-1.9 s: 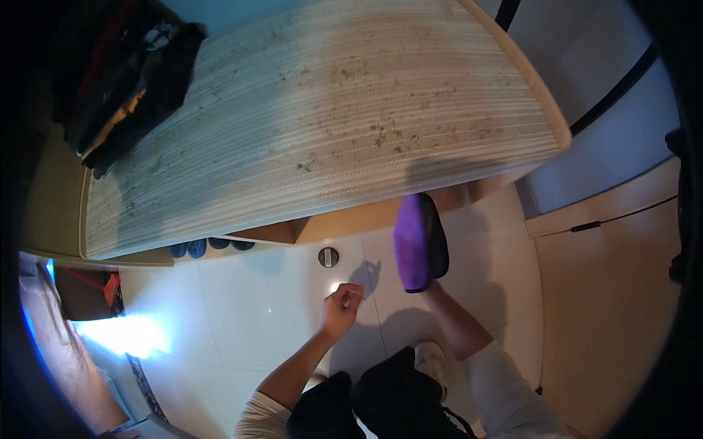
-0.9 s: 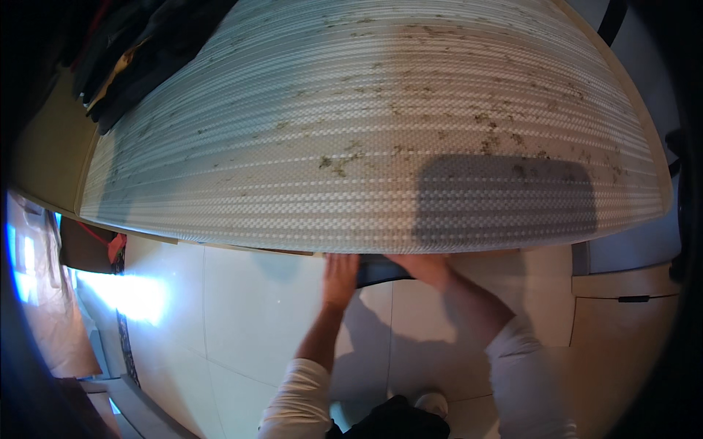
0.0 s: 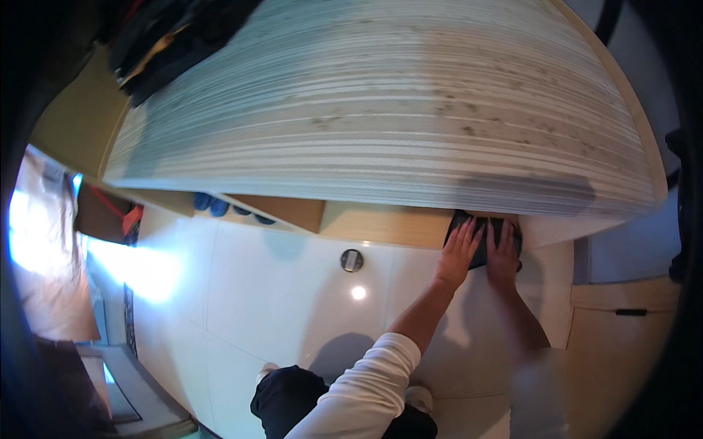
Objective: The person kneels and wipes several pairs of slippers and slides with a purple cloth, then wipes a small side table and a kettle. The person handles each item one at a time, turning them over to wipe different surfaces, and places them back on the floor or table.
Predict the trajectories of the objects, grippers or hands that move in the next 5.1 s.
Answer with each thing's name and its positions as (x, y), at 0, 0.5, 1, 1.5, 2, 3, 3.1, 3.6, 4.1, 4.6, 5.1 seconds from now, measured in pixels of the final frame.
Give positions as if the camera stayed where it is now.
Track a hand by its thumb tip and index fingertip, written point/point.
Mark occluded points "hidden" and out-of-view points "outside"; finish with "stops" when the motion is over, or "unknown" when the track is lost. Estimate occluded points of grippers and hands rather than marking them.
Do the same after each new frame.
purple and gray cleaning cloth: (482, 240) (357, 249) (257, 274) (311, 231) (288, 275) (281, 322) (253, 282) (248, 258) (254, 267) (217, 336) (181, 283)
black slide sandal: (242, 210) (242, 210) (242, 210) (239, 185) (225, 215) (187, 291) stops
black slide sandal: (265, 218) (265, 218) (265, 218) (281, 183) (270, 222) (216, 286) stops
blue slide sandal: (202, 201) (202, 201) (202, 201) (202, 201) (202, 201) (202, 201) (202, 201) (210, 197) (220, 201) (173, 290) (160, 292)
blue slide sandal: (220, 206) (220, 206) (220, 206) (220, 206) (220, 206) (220, 206) (220, 206) (227, 200) (230, 199) (182, 277) (174, 283)
left hand: (467, 252)/(476, 228) (337, 259)/(344, 238) (234, 270)/(231, 259) (269, 219)/(263, 196) (263, 264)/(253, 239) (231, 321)/(226, 332) (211, 276)/(212, 276) (226, 245)/(217, 219) (220, 227)/(228, 237) (178, 322)/(188, 327) (173, 293)/(171, 284)
right hand: (493, 245)/(490, 223) (377, 257)/(359, 235) (276, 274)/(274, 268) (284, 220)/(283, 192) (289, 268)/(290, 252) (260, 298)/(280, 303) (238, 256)/(246, 242) (244, 244)/(241, 214) (245, 225)/(252, 232) (204, 306)/(210, 316) (174, 251)/(179, 259)

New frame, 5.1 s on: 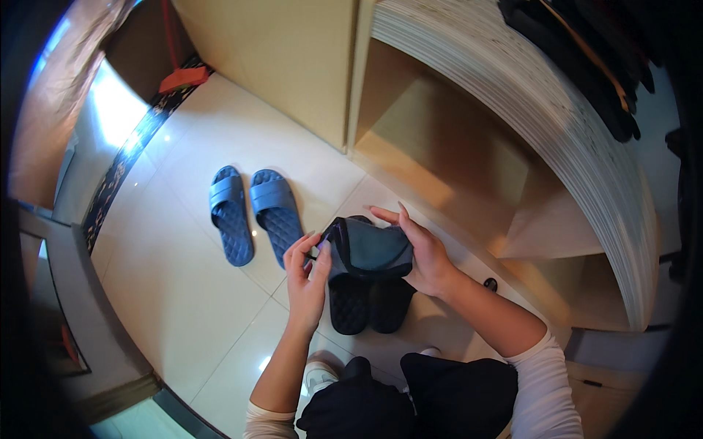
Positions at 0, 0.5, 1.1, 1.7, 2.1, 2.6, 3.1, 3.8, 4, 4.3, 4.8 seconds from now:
purple and gray cleaning cloth: (370, 249) (389, 278) (396, 255) (392, 251) (388, 266) (375, 251) (414, 222) (398, 240) (372, 253) (408, 224) (375, 209)
black slide sandal: (349, 296) (349, 296) (349, 296) (349, 296) (349, 296) (349, 296) (349, 296) (349, 296) (349, 296) (348, 265) (318, 278)
left hand: (332, 253)/(316, 232) (373, 255)/(382, 266) (395, 282)/(391, 271) (375, 278)/(372, 274) (374, 270)/(375, 275) (310, 264)/(330, 265) (337, 255)/(347, 255) (305, 262)/(303, 274) (314, 248)/(308, 258) (330, 262)/(357, 279) (314, 244)/(359, 219)
right hand: (403, 206)/(370, 210) (392, 246)/(377, 240) (404, 231)/(393, 249) (389, 239)/(398, 260) (387, 250)/(396, 261) (433, 212)/(409, 206) (444, 213)/(424, 201) (413, 239)/(404, 228) (393, 248)/(379, 240) (440, 233)/(422, 215) (363, 268)/(365, 256)

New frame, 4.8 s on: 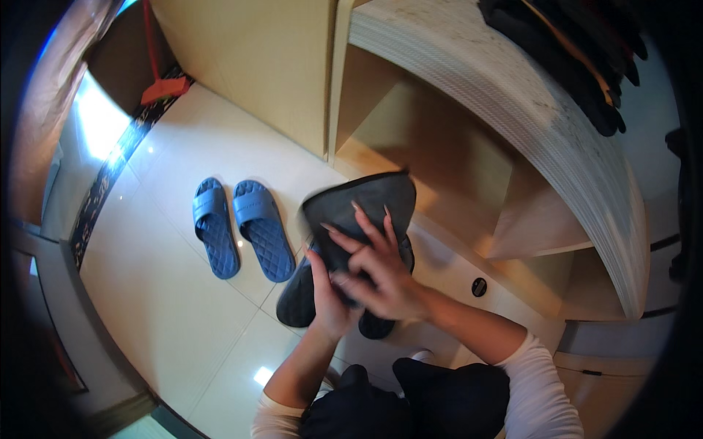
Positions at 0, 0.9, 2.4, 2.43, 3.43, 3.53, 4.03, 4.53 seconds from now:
purple and gray cleaning cloth: (358, 217) (394, 216) (402, 227) (405, 219) (340, 275) (353, 273) (353, 193) (373, 253)
black slide sandal: (302, 294) (378, 300) (383, 250) (388, 254) (352, 222) (358, 229) (389, 256) (362, 232)
left hand: (299, 256)/(343, 228) (256, 301)/(352, 256) (322, 274)/(326, 271) (326, 280)/(337, 275) (295, 278)/(336, 259) (280, 276)/(340, 260) (327, 284)/(368, 264) (303, 269)/(343, 256)
right hand: (349, 277)/(351, 265) (342, 258)/(336, 231) (412, 192)/(378, 196) (410, 195)/(376, 200) (344, 289)/(334, 263) (344, 303)/(336, 279) (335, 229)/(332, 213) (327, 290)/(334, 256)

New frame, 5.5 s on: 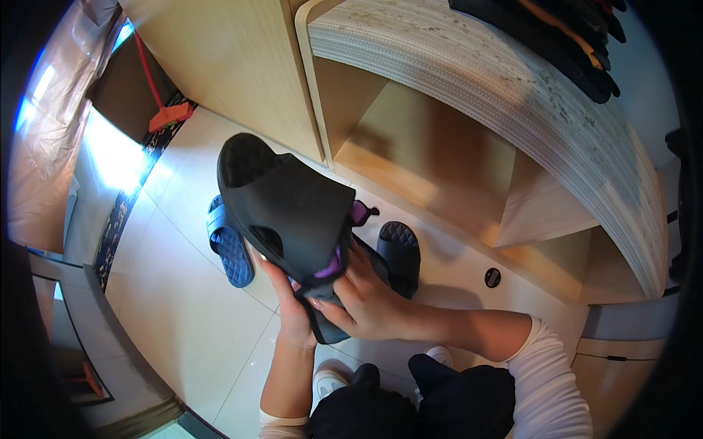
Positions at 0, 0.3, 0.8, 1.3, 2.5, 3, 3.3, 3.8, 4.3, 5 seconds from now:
purple and gray cleaning cloth: (343, 261) (357, 265) (338, 265) (326, 259) (388, 266) (393, 268) (415, 266) (357, 291) (362, 256) (380, 225)
black slide sandal: (299, 225) (280, 226) (281, 238) (288, 239) (324, 200) (314, 196) (379, 214) (359, 195) (363, 185) (372, 195)
left hand: (261, 265)/(304, 235) (243, 265)/(296, 225) (248, 272)/(284, 234) (259, 283)/(300, 244) (350, 254)/(331, 233) (343, 259)/(329, 236) (362, 261)/(334, 243) (337, 243)/(345, 227) (332, 259)/(369, 236) (351, 299)/(359, 273)
right hand: (318, 303)/(312, 257) (345, 327)/(338, 283) (334, 327)/(324, 287) (318, 297)/(320, 264) (404, 230)/(371, 236) (394, 233)/(360, 233) (373, 240)/(350, 235) (342, 309)/(354, 261) (356, 262)/(361, 232) (360, 260)/(361, 238)

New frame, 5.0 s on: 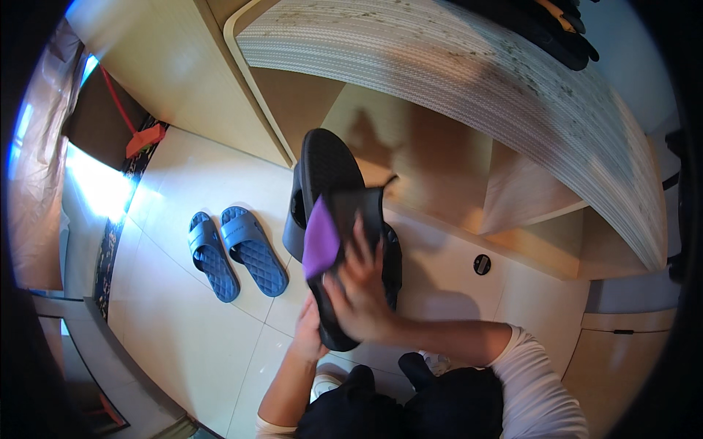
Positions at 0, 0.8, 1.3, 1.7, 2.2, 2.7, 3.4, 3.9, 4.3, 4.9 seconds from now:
purple and gray cleaning cloth: (343, 230) (344, 233) (369, 209) (372, 245) (369, 240) (340, 202) (446, 241) (425, 229) (281, 226) (279, 228)
black slide sandal: (324, 203) (356, 317) (361, 274) (341, 207) (354, 155) (332, 138) (338, 125) stops
black slide sandal: (391, 269) (391, 269) (391, 269) (391, 269) (391, 269) (391, 269) (391, 269) (357, 248) (213, 274) (167, 325)
left hand: (325, 308)/(333, 279) (362, 348)/(365, 323) (374, 346)/(375, 315) (364, 267)/(345, 241) (359, 196)/(347, 183) (321, 221)/(312, 221) (356, 279)/(348, 286) (346, 257)/(356, 251) (250, 275)/(309, 239) (236, 320)/(304, 259)
right hand: (326, 269)/(325, 246) (334, 214)/(330, 193) (390, 182)/(373, 198) (385, 229)/(364, 245) (372, 236)/(356, 231) (327, 178)/(333, 185) (461, 251)/(447, 239) (414, 276)/(407, 261) (281, 251)/(271, 212) (256, 252)/(254, 239)

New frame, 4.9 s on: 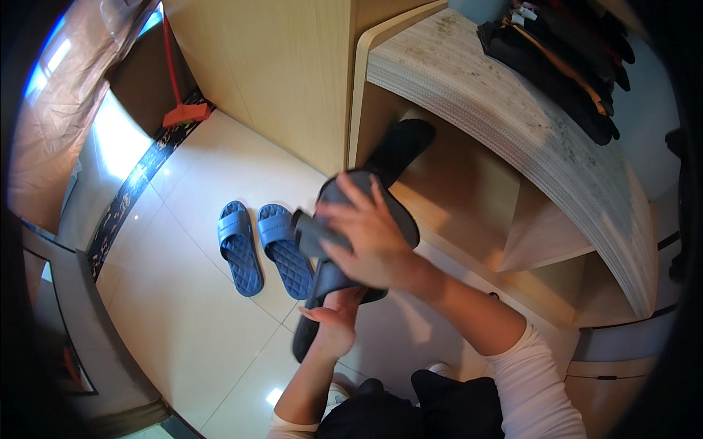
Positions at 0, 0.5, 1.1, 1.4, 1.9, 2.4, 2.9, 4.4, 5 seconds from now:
purple and gray cleaning cloth: (354, 230) (378, 260) (395, 255) (400, 260) (391, 259) (397, 261) (391, 266) (423, 275) (429, 258)
black slide sandal: (330, 290) (356, 268) (323, 230) (341, 229) (340, 234) (327, 239) (345, 242) (432, 243) (418, 229)
left hand: (297, 310)/(363, 264) (262, 303)/(343, 253) (279, 247)/(294, 219) (364, 255)/(324, 230) (361, 258)/(321, 237) (354, 259)/(320, 241) (382, 278)/(325, 248) (449, 316)/(433, 280) (377, 323)/(351, 278)
right hand: (327, 248)/(324, 236) (391, 239)/(371, 233) (425, 233)/(394, 228) (440, 238)/(409, 229) (424, 250)/(387, 240) (424, 277)/(424, 286) (401, 257)/(381, 251) (390, 274)/(377, 254) (408, 259)/(395, 240)

